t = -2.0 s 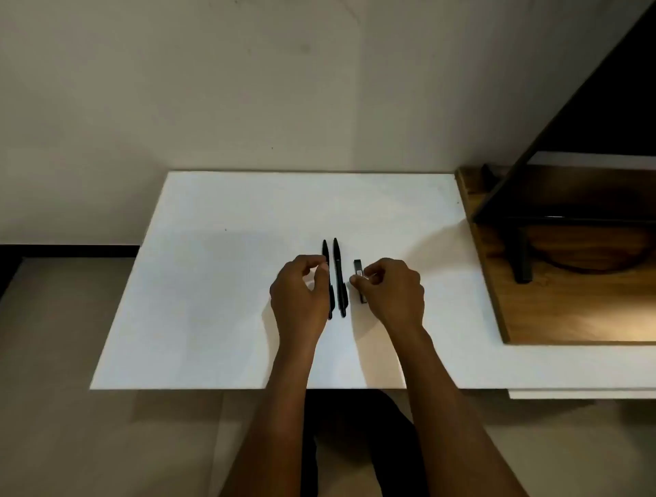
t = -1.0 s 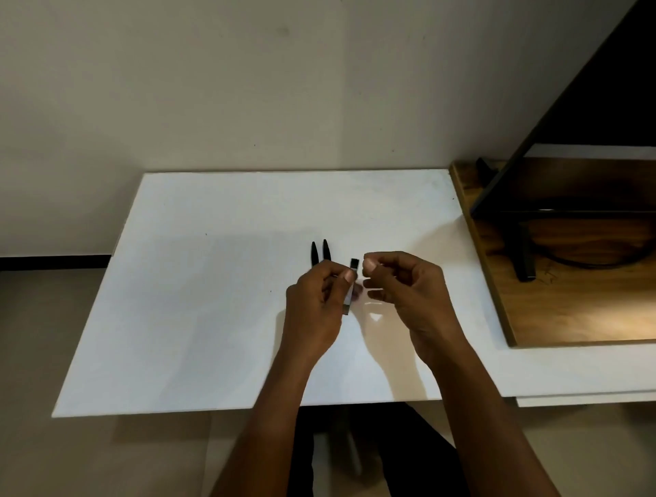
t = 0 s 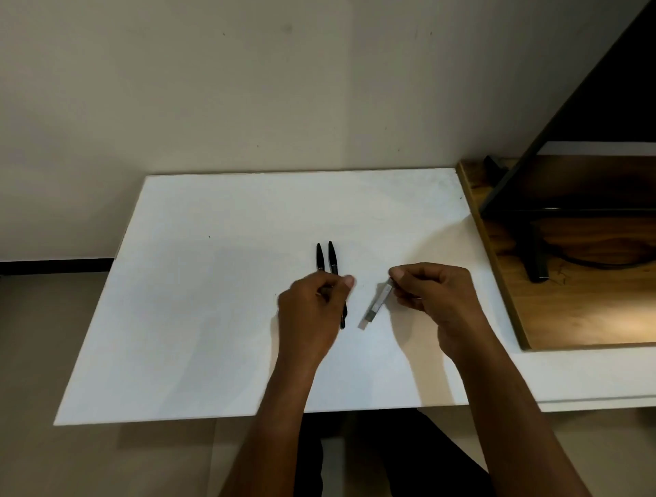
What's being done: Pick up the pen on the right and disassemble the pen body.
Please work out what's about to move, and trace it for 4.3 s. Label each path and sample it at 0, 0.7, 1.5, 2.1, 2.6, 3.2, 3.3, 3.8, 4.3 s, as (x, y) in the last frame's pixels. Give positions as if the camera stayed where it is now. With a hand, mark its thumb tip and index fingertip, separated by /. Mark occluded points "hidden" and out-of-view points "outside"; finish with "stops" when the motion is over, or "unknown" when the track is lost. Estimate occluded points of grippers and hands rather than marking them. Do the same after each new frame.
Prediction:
black mechanical pencil: (335, 271) (343, 285) (382, 279) (397, 265) (385, 267) (365, 279) (365, 281) (360, 286) (361, 286)
gray lead refill case: (377, 303) (391, 318) stops
left hand: (349, 274)/(346, 285) (350, 286)/(338, 294) (377, 285)/(372, 296) (381, 267)/(379, 256) (379, 270)/(381, 278) (372, 273)/(372, 280) (373, 276)/(371, 282) stops
right hand: (395, 272)/(392, 274) (384, 285)/(387, 288) (382, 259)/(377, 271) (385, 258)/(376, 255) (392, 251)/(381, 252) (405, 268)/(409, 272) (405, 270)/(405, 272) (426, 275)/(428, 274) (408, 288)/(407, 284)

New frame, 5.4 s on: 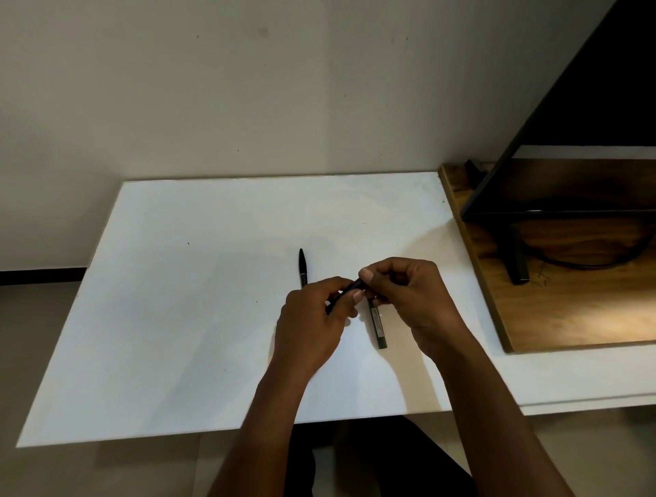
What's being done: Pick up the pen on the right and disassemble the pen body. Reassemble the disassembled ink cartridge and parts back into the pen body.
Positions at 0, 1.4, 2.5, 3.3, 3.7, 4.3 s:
black mechanical pencil: (342, 296) (325, 286) (302, 276) (323, 281) (308, 274) (317, 274)
gray lead refill case: (377, 322) (378, 322) (362, 278) (392, 273) (355, 276) (364, 272)
square dark lead case lid: hidden hidden (339, 278) (350, 301) stops
left hand: (358, 285)/(362, 285) (337, 281)/(339, 275) (330, 273)/(337, 277) (341, 277)/(340, 271) (339, 264)/(340, 262) (351, 271)/(348, 265)
right hand: (364, 273)/(361, 277) (365, 299)/(387, 312) (367, 278)/(358, 277) (385, 262)/(379, 257) (353, 275)/(353, 255) (385, 247)/(375, 251)

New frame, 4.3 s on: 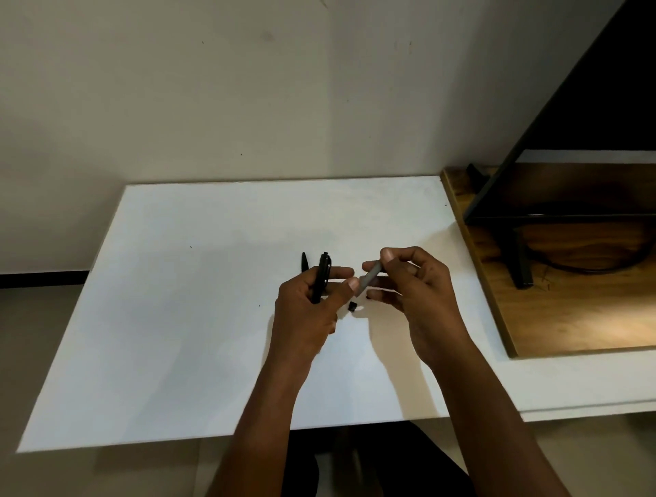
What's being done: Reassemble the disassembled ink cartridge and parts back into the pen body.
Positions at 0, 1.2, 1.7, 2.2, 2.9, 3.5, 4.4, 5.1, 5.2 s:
black mechanical pencil: (320, 281) (290, 270) (307, 285) (302, 285) (319, 290) (309, 287) (334, 296) stops
gray lead refill case: (367, 279) (343, 272) (349, 280) (341, 278) (358, 284) (391, 313) (387, 318) stops
left hand: (353, 277)/(350, 271) (317, 264)/(315, 258) (328, 279)/(334, 275) (320, 279)/(327, 277) (341, 286)/(345, 292) (329, 279)/(331, 286) (353, 289)/(359, 296) stops
right hand: (388, 254)/(377, 257) (372, 283)/(364, 274) (376, 272)/(372, 271) (387, 258)/(379, 260) (372, 277)/(366, 278) (398, 300)/(400, 307) (392, 248)/(394, 239) stops

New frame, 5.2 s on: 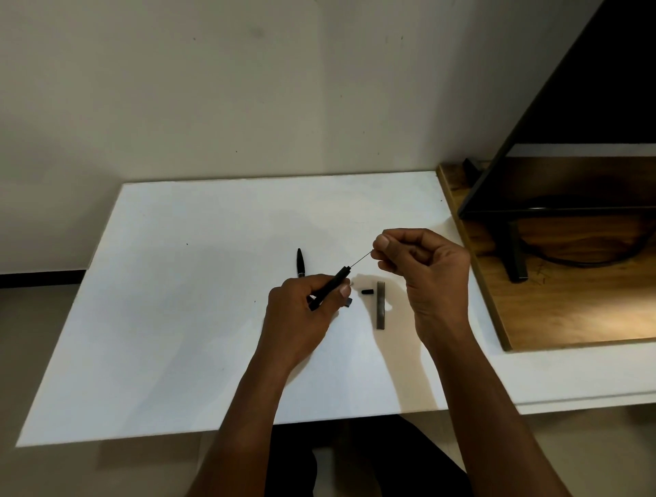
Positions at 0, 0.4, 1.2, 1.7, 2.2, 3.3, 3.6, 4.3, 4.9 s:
black mechanical pencil: (327, 289) (324, 287) (317, 283) (317, 285) (321, 292) (319, 277) (318, 277) (328, 286) (327, 285)
small black pencil end cap: (367, 292) (367, 292) (367, 292) (367, 292) (367, 292) (367, 292) (367, 292) (362, 257) (348, 262)
tiny white eraser: hidden hidden hidden (340, 259) (345, 278) (331, 256) (337, 258) (348, 263) hidden
left hand: (345, 280)/(352, 286) (341, 278)/(346, 278) (334, 274)/(337, 280) (333, 278)/(337, 278) (334, 288)/(335, 278) (328, 276)/(336, 237) (325, 274)/(340, 256) (342, 280)/(341, 280) (342, 278)/(342, 273)
right hand: (383, 242)/(385, 234) (349, 257)/(347, 260) (364, 264)/(357, 264) (345, 266)/(345, 255) (359, 273)/(349, 275) (356, 283)/(355, 279) (378, 277)/(373, 273) (368, 250)/(362, 236) (354, 258)/(349, 250)

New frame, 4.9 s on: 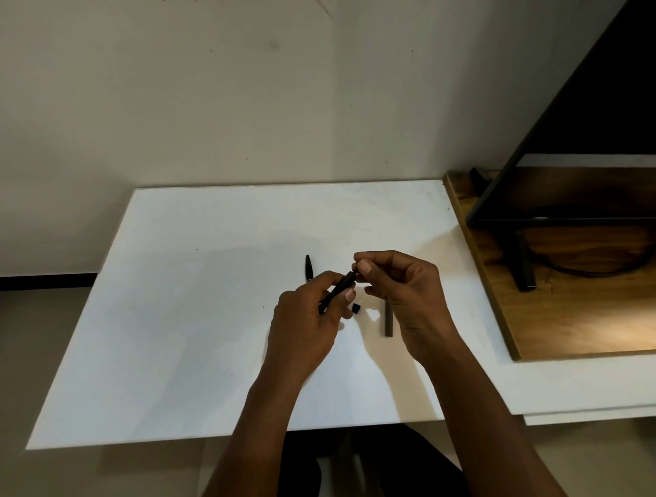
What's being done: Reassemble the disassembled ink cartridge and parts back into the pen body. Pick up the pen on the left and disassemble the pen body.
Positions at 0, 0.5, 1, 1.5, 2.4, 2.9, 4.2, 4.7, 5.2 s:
black mechanical pencil: (335, 292) (338, 289) (412, 271) (424, 297) (428, 297) (426, 291) (317, 278) (331, 282) (331, 282)
black mechanical pencil: (310, 271) (310, 271) (310, 271) (310, 271) (310, 271) (310, 271) (287, 273) (271, 262) (311, 286)
left hand: (351, 285)/(350, 281) (352, 283)/(354, 276) (333, 272)/(347, 278) (376, 323)/(381, 307) (377, 321)/(381, 307) (372, 313)/(379, 306) (293, 278)/(291, 288) (273, 269)/(282, 264) (310, 261)/(338, 271)
right hand: (362, 266)/(358, 258) (360, 270)/(352, 261) (436, 235)/(419, 236) (461, 256)/(464, 281) (461, 250)/(464, 279) (469, 245)/(453, 263) (332, 285)/(339, 298) (325, 286)/(339, 293) (351, 274)/(342, 259)

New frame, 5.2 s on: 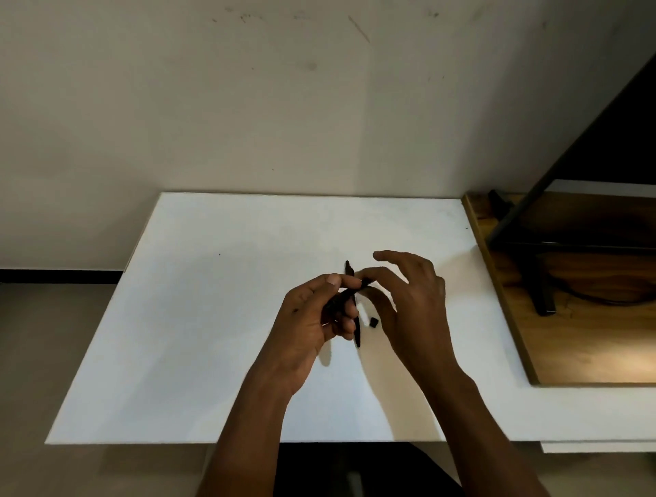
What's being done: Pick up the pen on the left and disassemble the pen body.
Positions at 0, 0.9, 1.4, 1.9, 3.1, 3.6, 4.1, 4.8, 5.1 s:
black mechanical pencil: (341, 298) (400, 298) (436, 303) (388, 316) (353, 290) (355, 305) (363, 305) (354, 302) (352, 301)
tiny white eraser: hidden hidden hidden hidden (365, 273) (378, 288) (383, 291) (390, 295) (391, 299)
left hand: (336, 273)/(363, 285) (356, 281)/(358, 288) (391, 311)/(395, 315) (398, 306)/(396, 306) (354, 293)/(364, 287) (363, 302)/(365, 292) (368, 305)/(377, 295) (357, 301)/(364, 294) (355, 300)/(363, 295)
right hand: (372, 288)/(364, 273) (428, 250)/(394, 269) (477, 263)/(458, 295) (403, 254)/(373, 270) (385, 300)/(388, 299) (381, 287)/(379, 286) (440, 279)/(431, 275) (404, 292)/(393, 290) (422, 296)/(422, 300)

